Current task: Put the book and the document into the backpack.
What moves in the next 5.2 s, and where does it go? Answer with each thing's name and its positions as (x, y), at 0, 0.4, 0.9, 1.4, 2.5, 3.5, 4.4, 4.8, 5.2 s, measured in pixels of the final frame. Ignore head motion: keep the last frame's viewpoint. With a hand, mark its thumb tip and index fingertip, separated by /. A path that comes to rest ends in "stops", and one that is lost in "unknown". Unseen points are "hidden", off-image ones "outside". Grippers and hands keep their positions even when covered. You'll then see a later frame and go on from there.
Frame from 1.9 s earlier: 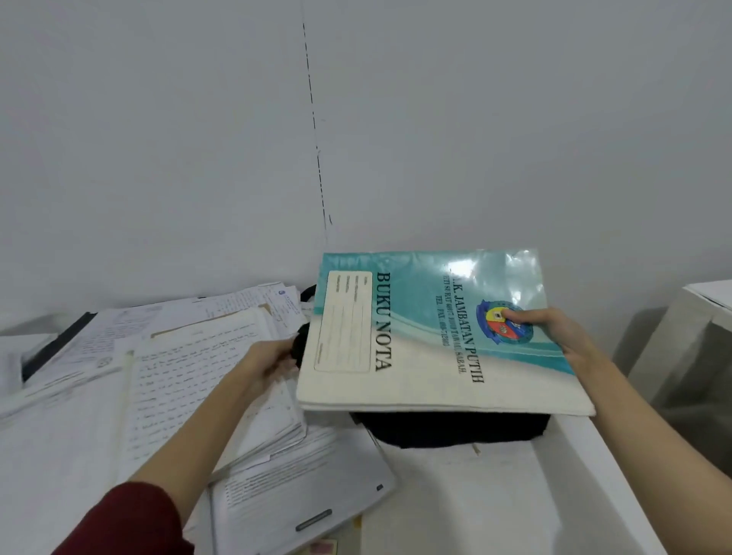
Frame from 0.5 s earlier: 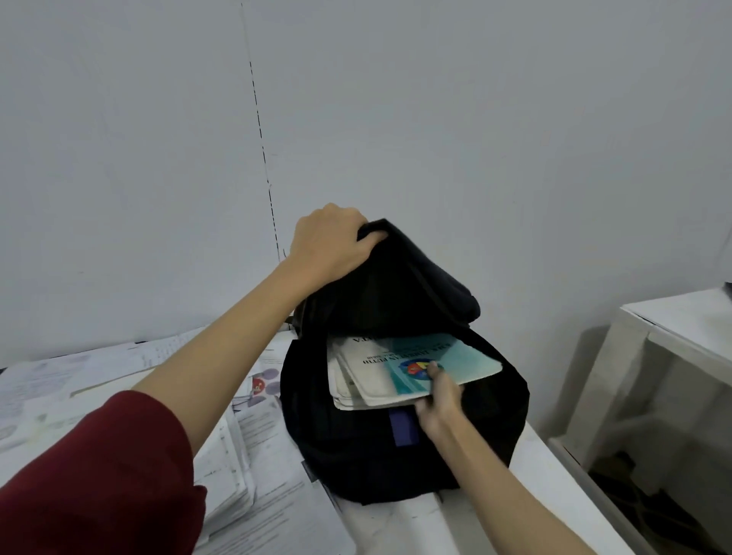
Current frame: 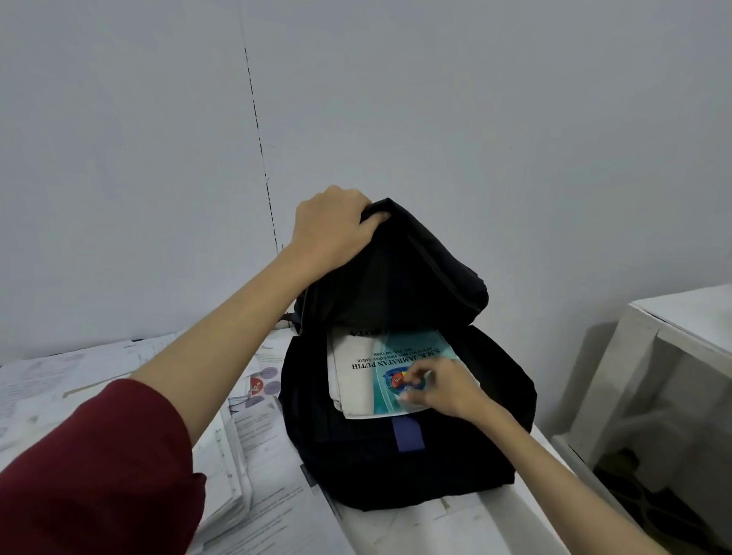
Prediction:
black backpack: (403, 332) (404, 330) (403, 335) (420, 382) (368, 356) stops
teal Buku Nota notebooks: (391, 368) (391, 363) (389, 365) (449, 387) hidden hidden hidden hidden hidden
green Buku Nota notebook with papers: (200, 458) (200, 458) (200, 458) (200, 458) (4, 541) (147, 482) (97, 286) (109, 306) (79, 299)
left hand: (387, 200)/(361, 220) (390, 202)/(367, 226) (395, 210)/(370, 228) (313, 384)/(308, 378) outside (77, 476)/(55, 438) (29, 285)/(36, 265) (59, 298)/(68, 292) (4, 190)/(1, 225)
right hand: (397, 391)/(406, 386) (385, 392)/(383, 366) (426, 383)/(426, 360) (320, 340)/(324, 348) outside (206, 424)/(225, 416) (151, 256)/(197, 242) (154, 287)/(171, 276) (148, 213)/(162, 240)

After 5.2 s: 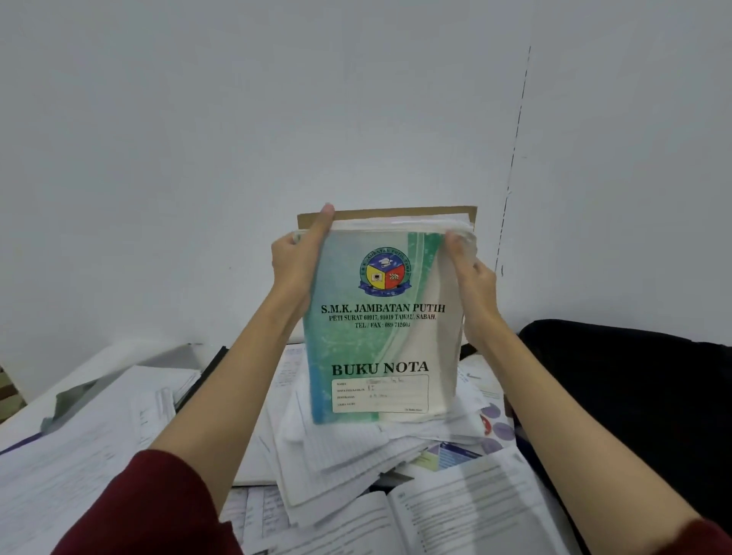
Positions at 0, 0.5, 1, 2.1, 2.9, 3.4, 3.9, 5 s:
black backpack: (640, 412) (640, 412) (640, 412) (640, 412) (640, 412) (640, 412) (634, 484) outside
green Buku Nota notebook with papers: (384, 320) (382, 325) (379, 325) (371, 316) (421, 310) outside outside outside
left hand: (331, 205)/(320, 238) (316, 209)/(328, 245) (327, 278)/(342, 297) (333, 317)/(337, 329) (385, 304)/(384, 304) (641, 438)/(634, 416) (700, 544)/(698, 540) outside
right hand: (448, 233)/(435, 260) (489, 233)/(433, 262) (483, 276)/(423, 284) (431, 325)/(429, 336) (462, 327)/(452, 314) outside outside outside

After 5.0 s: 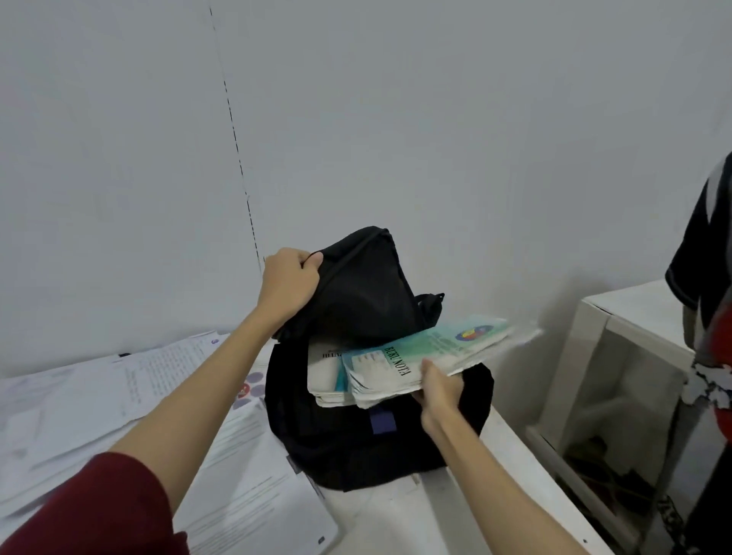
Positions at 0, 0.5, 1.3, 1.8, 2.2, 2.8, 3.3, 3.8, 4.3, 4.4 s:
black backpack: (372, 338) (368, 342) (382, 332) (389, 335) (387, 337) (387, 335) (388, 340) (392, 345) (403, 361) (375, 358)
green Buku Nota notebook with papers: (423, 357) (403, 372) (381, 363) (362, 356) (365, 360) (367, 361) (368, 361) (370, 362) hidden hidden
left hand: (315, 252)/(299, 273) (316, 250)/(296, 271) (348, 230)/(351, 223) (355, 228)/(356, 222) (356, 230)/(356, 223) (360, 232)/(361, 227) (357, 236)/(356, 232) (343, 249)/(343, 244) (327, 401)/(318, 394) (299, 449)/(296, 443)
right hand: (417, 364)/(430, 353) (361, 371)/(361, 383) (421, 387)/(419, 382) (361, 370)/(363, 379) (394, 384)/(410, 351) (395, 388)/(415, 359) (383, 398)/(386, 376) (325, 407)/(323, 405) (340, 379)/(336, 372) (312, 419)/(310, 420)

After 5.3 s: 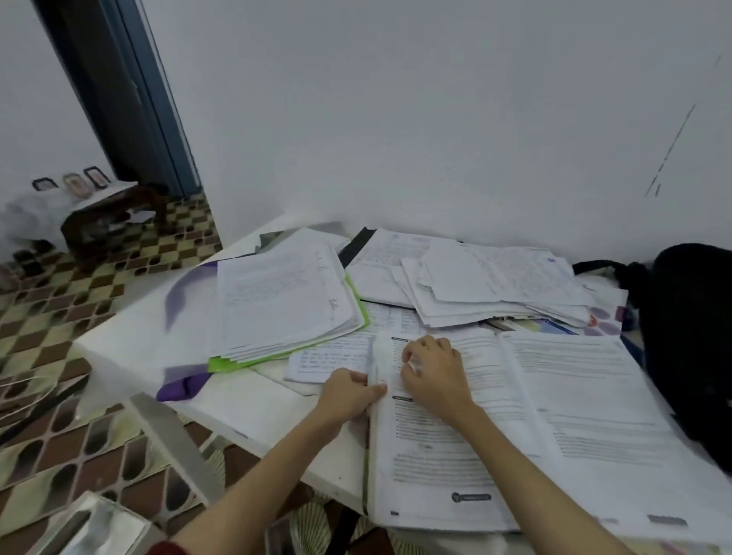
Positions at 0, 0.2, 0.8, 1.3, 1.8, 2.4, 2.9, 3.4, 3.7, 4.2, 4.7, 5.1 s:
black backpack: (692, 338) (692, 338) (692, 338) (692, 338) (692, 338) (692, 338) (692, 338) (714, 424) (681, 470) outside outside outside
OMG Modul workbook: (526, 423) (513, 418) (463, 394) (565, 460) (581, 466) (576, 284) outside outside outside outside outside outside
left hand: (387, 383)/(381, 387) (387, 370)/(377, 374) (470, 255)/(487, 286) (499, 381)/(480, 357) (528, 360)/(522, 346) (573, 202)/(559, 179) (700, 373)/(691, 377) outside/(721, 388) (639, 280)/(647, 282) outside outside outside
right hand: (405, 362)/(405, 357) (407, 357)/(403, 354) (511, 277)/(480, 300) (609, 395)/(615, 394) (598, 383)/(637, 393) (602, 294)/(600, 281) outside outside outside outside outside outside

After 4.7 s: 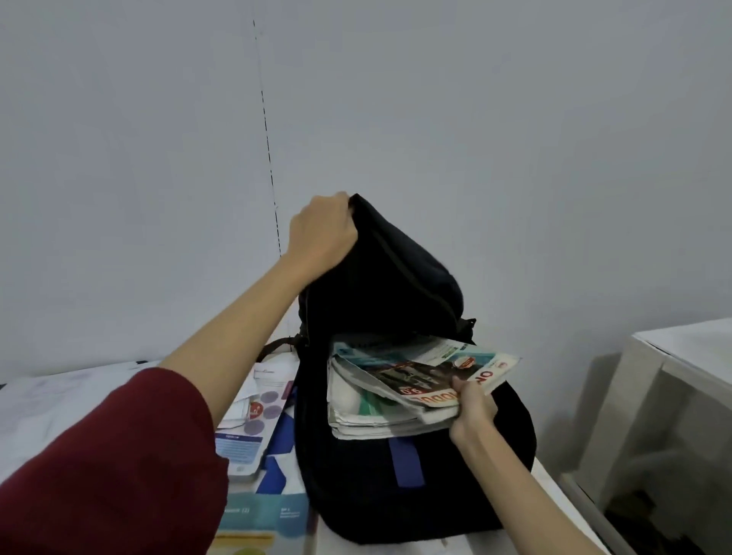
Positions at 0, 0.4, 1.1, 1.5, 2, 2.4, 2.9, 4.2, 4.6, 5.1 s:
black backpack: (400, 343) (407, 337) (414, 321) (414, 324) (400, 365) (398, 423) stops
OMG Modul workbook: (417, 375) (397, 366) (385, 371) (383, 370) (381, 381) hidden hidden hidden hidden hidden
Bahasa Melayu Tingkatan 1 textbook: (252, 421) (252, 421) (252, 421) (252, 421) (252, 421) (252, 421) (252, 421) (203, 409) (232, 392) (314, 387)
stack of loose handwritten papers: (128, 412) (128, 412) (128, 412) (128, 412) (128, 412) (128, 412) (128, 412) (164, 410) (110, 418) (110, 418)
left hand: (341, 205)/(340, 211) (397, 224)/(385, 219) (401, 188)/(387, 187) (399, 193)/(382, 194) (370, 255)/(354, 257) (265, 448)/(257, 455) outside/(122, 530) (136, 454)/(134, 454) (149, 453)/(151, 455) (234, 459)/(243, 444)
right hand: (444, 382)/(449, 375) (377, 375)/(372, 389) (374, 389)/(371, 375) (401, 388)/(409, 368) (371, 391)/(376, 403) (291, 477)/(300, 489) (267, 509)/(284, 499) (218, 382)/(218, 373) (268, 330)/(268, 322) (366, 340)/(366, 328)

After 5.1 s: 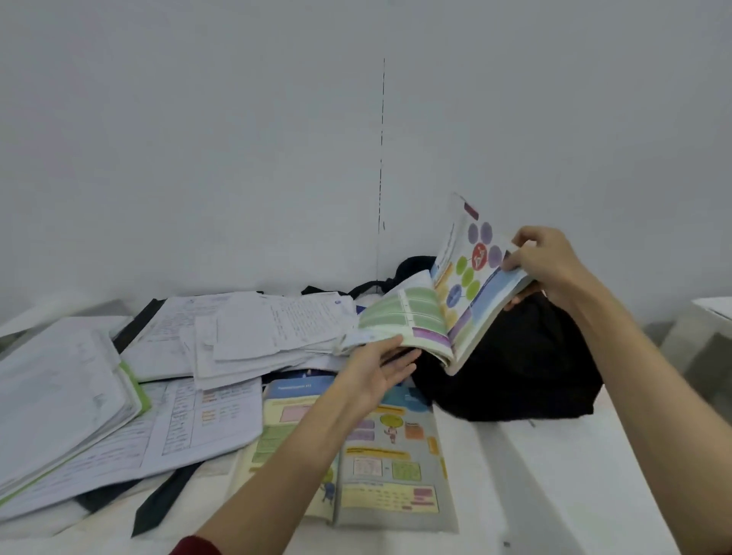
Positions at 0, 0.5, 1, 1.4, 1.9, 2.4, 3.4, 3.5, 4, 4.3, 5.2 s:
black backpack: (520, 360) (520, 360) (520, 360) (520, 360) (520, 360) (520, 360) (511, 297) (523, 291) (524, 287) (524, 283) (516, 297)
Bahasa Melayu Tingkatan 1 textbook: (444, 303) (374, 299) (315, 323) (331, 348) (421, 327) (582, 312) (518, 324) (504, 319) (463, 312) (459, 310) (472, 313)
left hand: (404, 340)/(405, 333) (347, 327)/(324, 309) (297, 366)/(270, 335) (300, 350)/(288, 349) (420, 285)/(410, 273) (501, 383)/(496, 354) (525, 197)/(507, 206) (531, 185)/(510, 201) (534, 184)/(516, 198) (532, 182)/(513, 189) (517, 205)/(497, 208)
right hand: (506, 263)/(508, 254) (423, 313)/(433, 309) (361, 358)/(381, 312) (353, 335)/(381, 300) (469, 319)/(461, 304) (636, 325)/(635, 314) (557, 331)/(553, 327) (531, 323)/(527, 318) (481, 329)/(477, 317) (481, 318)/(473, 307) (501, 312)/(499, 319)

